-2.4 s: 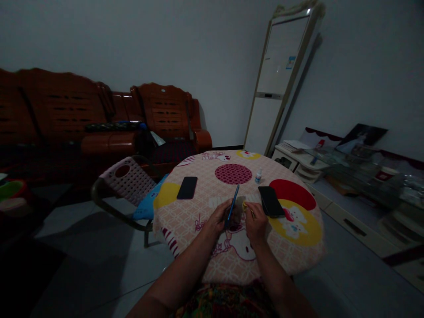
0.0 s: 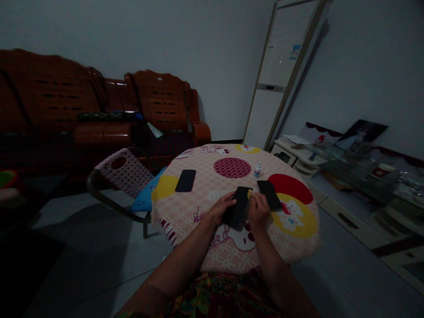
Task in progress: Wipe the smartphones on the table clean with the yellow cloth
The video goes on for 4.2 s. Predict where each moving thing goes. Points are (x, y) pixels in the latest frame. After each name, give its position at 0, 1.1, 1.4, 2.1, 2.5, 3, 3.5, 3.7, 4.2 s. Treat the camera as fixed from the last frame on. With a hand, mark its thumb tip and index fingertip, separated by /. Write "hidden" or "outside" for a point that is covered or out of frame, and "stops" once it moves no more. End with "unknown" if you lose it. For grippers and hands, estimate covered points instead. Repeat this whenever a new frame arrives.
blue-edged black smartphone: (238, 208) (228, 199) (225, 197) (225, 197) (225, 195) (226, 196) (226, 195) (226, 196) hidden
small yellow cloth: (250, 195) (236, 201) (235, 202) (233, 206) (224, 214) (234, 211) (228, 212) (236, 211) (224, 216)
left hand: (239, 202)/(240, 192) (225, 194)/(231, 195) (223, 192)/(230, 192) (221, 192)/(228, 191) stops
right hand: (255, 199)/(249, 193) (242, 205)/(234, 200) (241, 205)/(234, 200) (235, 208)/(231, 203) (225, 215)/(220, 212) (237, 206)/(232, 203) (230, 211)/(225, 209) (239, 205)/(235, 202) (226, 214)/(222, 213)

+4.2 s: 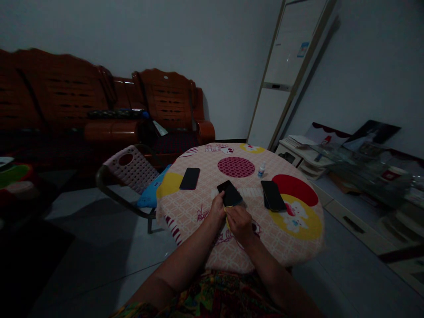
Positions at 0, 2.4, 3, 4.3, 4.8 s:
small yellow cloth: (227, 215) (229, 197) hidden (244, 179) (249, 184)
right hand: (229, 213)/(225, 211) (230, 200)/(225, 201) (236, 182)/(233, 185) (247, 179)/(239, 178) (251, 182)/(245, 179)

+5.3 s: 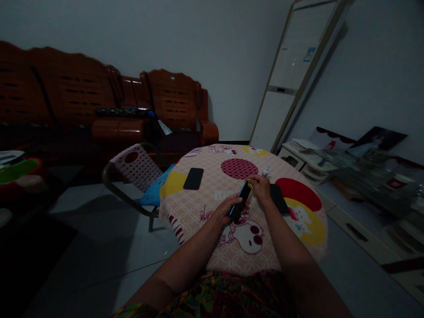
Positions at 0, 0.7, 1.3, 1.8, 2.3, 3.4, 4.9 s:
small yellow cloth: (250, 185) (253, 186) (245, 191) (246, 191) (246, 192) (247, 195) (249, 202)
right hand: (252, 181)/(246, 179) (256, 184)/(249, 182) (249, 192)/(242, 190) (250, 191)/(243, 189) (250, 191)/(243, 191) (249, 194)/(241, 193) (251, 196)/(243, 194)

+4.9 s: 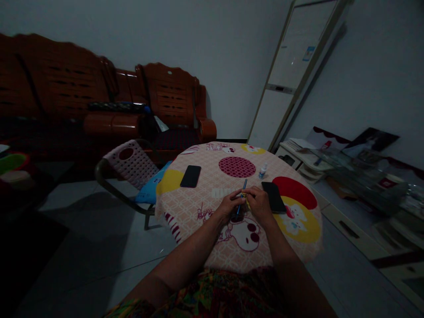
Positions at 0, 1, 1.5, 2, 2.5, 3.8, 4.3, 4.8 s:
left hand: (245, 200)/(244, 189) (237, 194)/(241, 191) (229, 192)/(239, 194) (233, 194)/(239, 195) (236, 197)/(242, 198) stops
right hand: (248, 194)/(240, 192) (250, 193)/(244, 190) (255, 197)/(250, 193) (248, 199)/(242, 195) (253, 197)/(246, 192) (249, 199)/(244, 196) (251, 198)/(246, 193) (251, 197)/(247, 193)

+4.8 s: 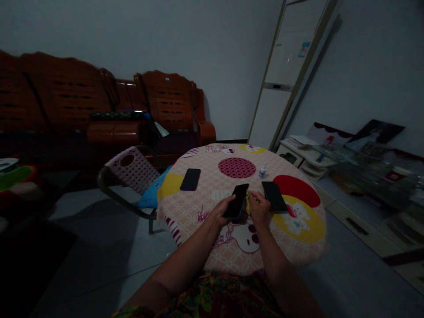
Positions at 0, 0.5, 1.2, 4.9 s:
blue-edged black smartphone: (236, 201) (233, 197) (232, 192) hidden
small yellow cloth: (248, 203) (245, 206) (237, 206) (238, 209)
left hand: (236, 197)/(241, 199) (231, 193)/(236, 195) (232, 191)/(233, 191) unknown
right hand: (251, 197)/(247, 193) (246, 200)/(241, 198) (242, 205)/(235, 200) (242, 208)/(235, 204)

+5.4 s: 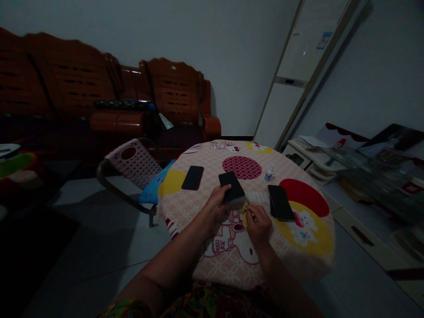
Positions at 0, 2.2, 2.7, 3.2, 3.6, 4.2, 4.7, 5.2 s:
blue-edged black smartphone: (232, 187) (213, 146) (223, 148) (232, 160) (225, 185) stops
small yellow cloth: (245, 216) hidden hidden (258, 231) stops
left hand: (232, 186)/(231, 184) (213, 146)/(213, 145) (223, 149)/(224, 146) (232, 162)/(233, 159) (227, 185)/(227, 182) stops

